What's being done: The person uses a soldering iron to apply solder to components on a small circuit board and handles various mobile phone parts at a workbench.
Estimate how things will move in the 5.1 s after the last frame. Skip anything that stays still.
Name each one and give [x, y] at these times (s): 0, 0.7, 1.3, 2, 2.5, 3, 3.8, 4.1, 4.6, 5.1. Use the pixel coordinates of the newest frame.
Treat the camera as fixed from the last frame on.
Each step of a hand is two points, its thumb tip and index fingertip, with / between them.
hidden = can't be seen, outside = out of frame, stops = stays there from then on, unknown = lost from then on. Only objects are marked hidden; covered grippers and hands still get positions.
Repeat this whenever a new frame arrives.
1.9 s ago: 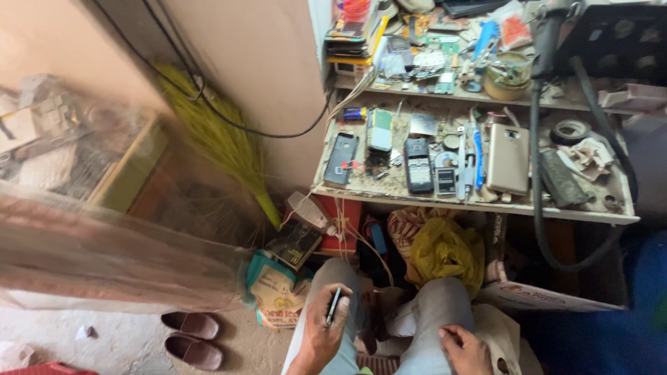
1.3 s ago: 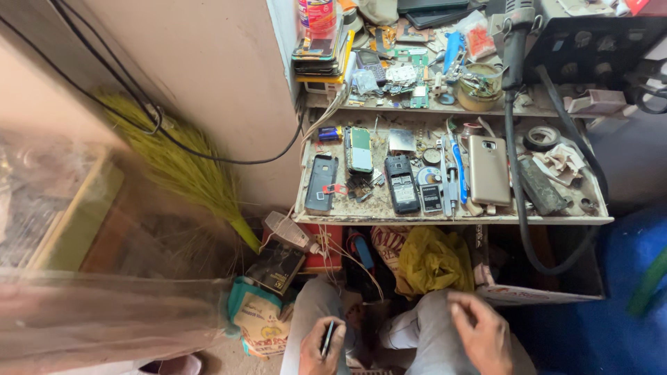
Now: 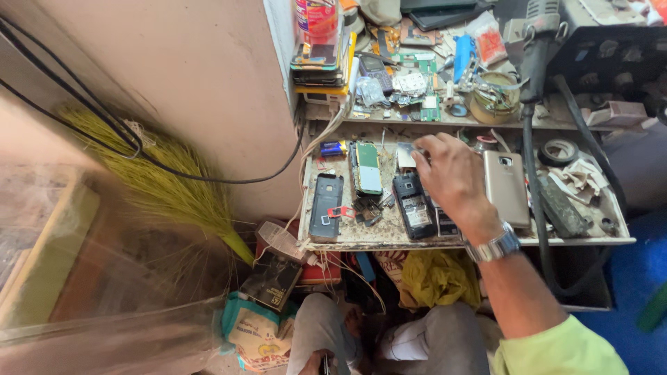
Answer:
black Samsung phone battery: [326, 366] [325, 363] [324, 363] [324, 364] [323, 363] [324, 365] [336, 312] [322, 273] [329, 215] [326, 202]
black keypad phone with open back: [413, 205] [413, 205] [413, 205] [413, 205] [410, 199] [411, 190] [415, 194] stops
dark grey phone back cover: [326, 206] [326, 206] [326, 206] [326, 206] [326, 206] [326, 206] [326, 206] [326, 206] [326, 206] [334, 189]
left hand: [342, 347]/[334, 337] [337, 344]/[331, 337] [331, 348]/[328, 344] [332, 355]/[328, 347] [333, 356]/[329, 345] [333, 359]/[328, 349] [350, 303]/[348, 293] [341, 261]/[336, 256] [348, 229]/[316, 206] [345, 214]/[314, 189]
right hand: [412, 157]/[420, 144] [396, 131]/[397, 135] [410, 120]/[406, 119] [396, 154]/[401, 152] [402, 219]/[429, 188] [396, 210]/[418, 178] [418, 270]/[424, 254] [434, 317]/[436, 304] [435, 292]/[438, 279] [423, 227]/[439, 212]

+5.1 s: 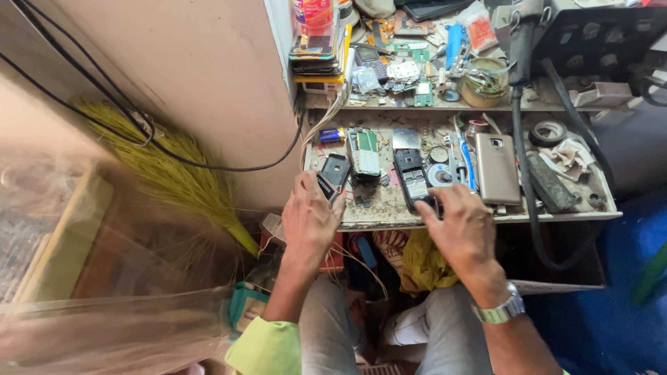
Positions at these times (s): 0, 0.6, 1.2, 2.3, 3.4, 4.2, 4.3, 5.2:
black Samsung phone battery: [325, 186] [359, 223] [360, 227] [304, 271] hidden hidden outside [425, 199]
round blue and white wire spool: [440, 176] [440, 176] [438, 175] [436, 177] hidden [453, 173] [452, 168] [503, 158]
left hand: [344, 197]/[313, 175] [371, 220]/[355, 203] [371, 223]/[357, 208] [337, 266]/[329, 261] [185, 314]/[178, 314] [282, 365]/[277, 360] [293, 361]/[288, 354] [416, 206]/[410, 197]
right hand: [420, 209]/[435, 195] [442, 184]/[449, 159] [441, 178]/[450, 170] [433, 190]/[443, 162] [558, 203]/[589, 184] [446, 194]/[459, 175] [450, 185]/[464, 176] [531, 160]/[522, 169]

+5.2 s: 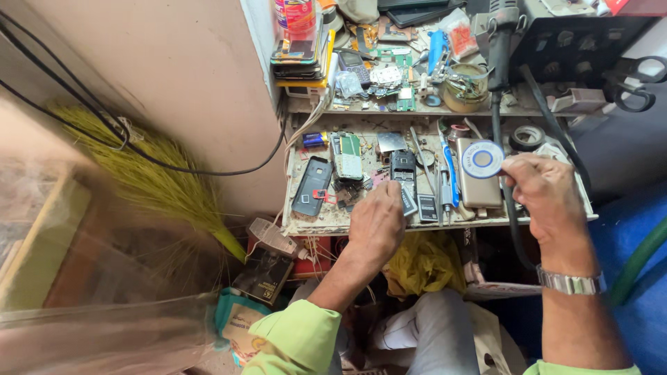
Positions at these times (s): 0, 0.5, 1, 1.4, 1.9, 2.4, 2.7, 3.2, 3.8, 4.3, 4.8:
black Samsung phone battery: [407, 201] [394, 189] [347, 196] [343, 200] [342, 205] [254, 201] [262, 208] [263, 216] [244, 224] [245, 227] [254, 227]
round blue and white wire spool: [483, 159] [450, 173] [379, 198] [373, 208] [368, 216] [289, 196] [296, 206] [296, 213] [279, 218] [278, 221] [286, 221]
green and white phone board assembly: [347, 157] [347, 157] [347, 157] [347, 157] [347, 157] [347, 157] [345, 145] stops
left hand: [399, 208]/[393, 199] [386, 195]/[382, 183] [373, 198]/[362, 195] [364, 204]/[359, 198] [358, 209]/[358, 200] [276, 195]/[275, 189] [281, 205]/[282, 199] [281, 209]/[281, 203] [265, 216]/[264, 211] [264, 219]/[265, 213] [272, 219]/[272, 215]
right hand: [509, 162]/[500, 170] [469, 180]/[472, 177] [391, 225]/[392, 210] [393, 208]/[388, 195] [389, 212]/[386, 206] [361, 198]/[372, 165] [352, 181]/[369, 153] [341, 191]/[370, 145] [333, 207]/[337, 198] [331, 202]/[334, 195] [318, 165]/[320, 161]

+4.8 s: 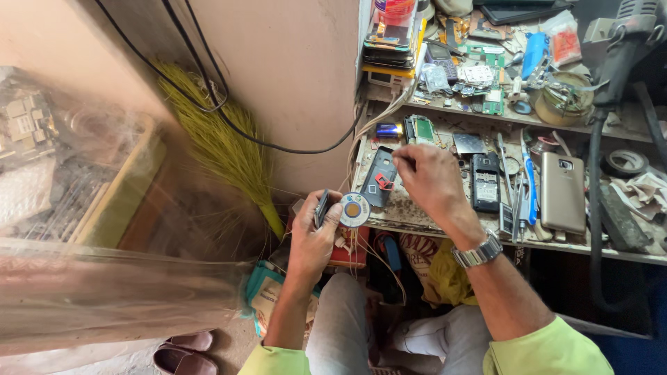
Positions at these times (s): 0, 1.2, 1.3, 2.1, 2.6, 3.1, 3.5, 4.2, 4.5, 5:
black Samsung phone battery: [321, 209] [313, 213] [312, 213] [363, 201] [397, 184] [366, 176] [334, 185] [378, 197] [395, 198] [347, 239]
round blue and white wire spool: [353, 209] [344, 213] [343, 213] [387, 210] [418, 198] [393, 193] [367, 194] [397, 208] stops
dark grey phone back cover: [379, 176] [380, 173] [378, 174] [383, 160] stops
red SIM card adapter: [382, 181] [381, 183] [381, 181] [380, 168] stops
left hand: [340, 205]/[341, 200] [331, 209]/[332, 202] [332, 209]/[333, 203] [376, 202]/[376, 192] [414, 189]/[413, 178] [386, 181]/[388, 168] [355, 182]/[353, 172] [389, 199]/[386, 183] [387, 205]/[395, 182] [363, 234]/[361, 225]
right hand: [393, 158]/[394, 155] [372, 209]/[381, 178] [369, 213]/[378, 179] [435, 195]/[433, 187] [437, 208]/[429, 198] [441, 190]/[440, 185] [416, 189]/[425, 185] [454, 181]/[456, 183] [476, 198]/[477, 198] [454, 273]/[447, 264]

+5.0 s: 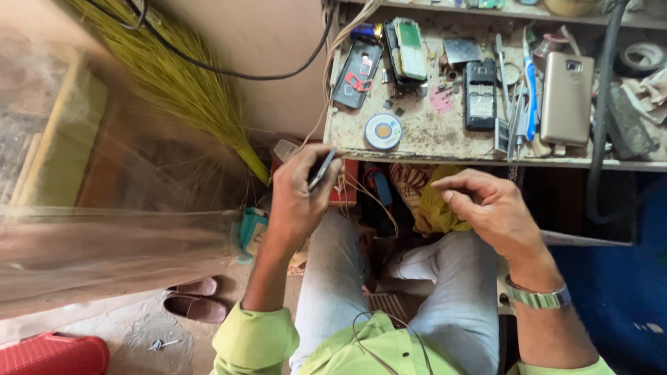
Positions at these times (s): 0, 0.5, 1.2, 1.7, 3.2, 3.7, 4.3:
black Samsung phone battery: [322, 170] [305, 229] [333, 250] [338, 272] stops
yellow plastic bag: [442, 206] [442, 206] [442, 206] [442, 206] [481, 178] [484, 185] [491, 187]
beige bag with red lettering: [411, 183] [411, 183] [411, 183] [411, 183] [433, 196] [442, 191] [422, 199]
left hand: [340, 163]/[338, 153] [320, 226]/[320, 219] [348, 250]/[344, 245] [331, 279]/[337, 258] stops
right hand: [445, 199]/[437, 190] [425, 215]/[426, 213] [445, 124]/[446, 115] [401, 228]/[401, 210] [462, 200]/[467, 195] [486, 180]/[491, 175] [434, 224]/[448, 200]

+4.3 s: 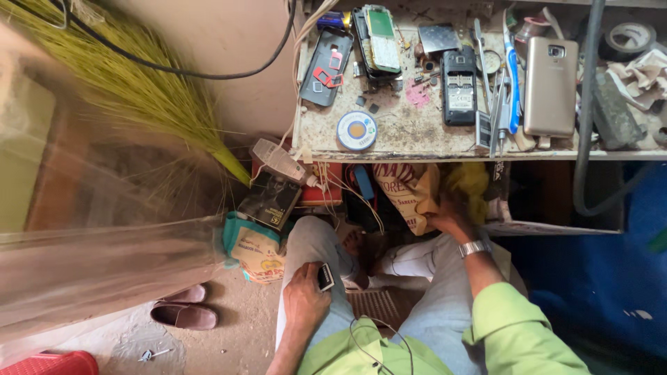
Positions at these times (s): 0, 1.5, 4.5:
black Samsung phone battery: [324, 277] [333, 186] hidden
yellow plastic bag: [468, 187] hidden [505, 224]
beige bag with red lettering: [409, 194] [416, 212] [416, 212]
left hand: [320, 287]/[320, 265] [355, 174]/[339, 167] outside
right hand: [423, 218]/[436, 192] [410, 157]/[411, 143] [465, 289]/[469, 284]

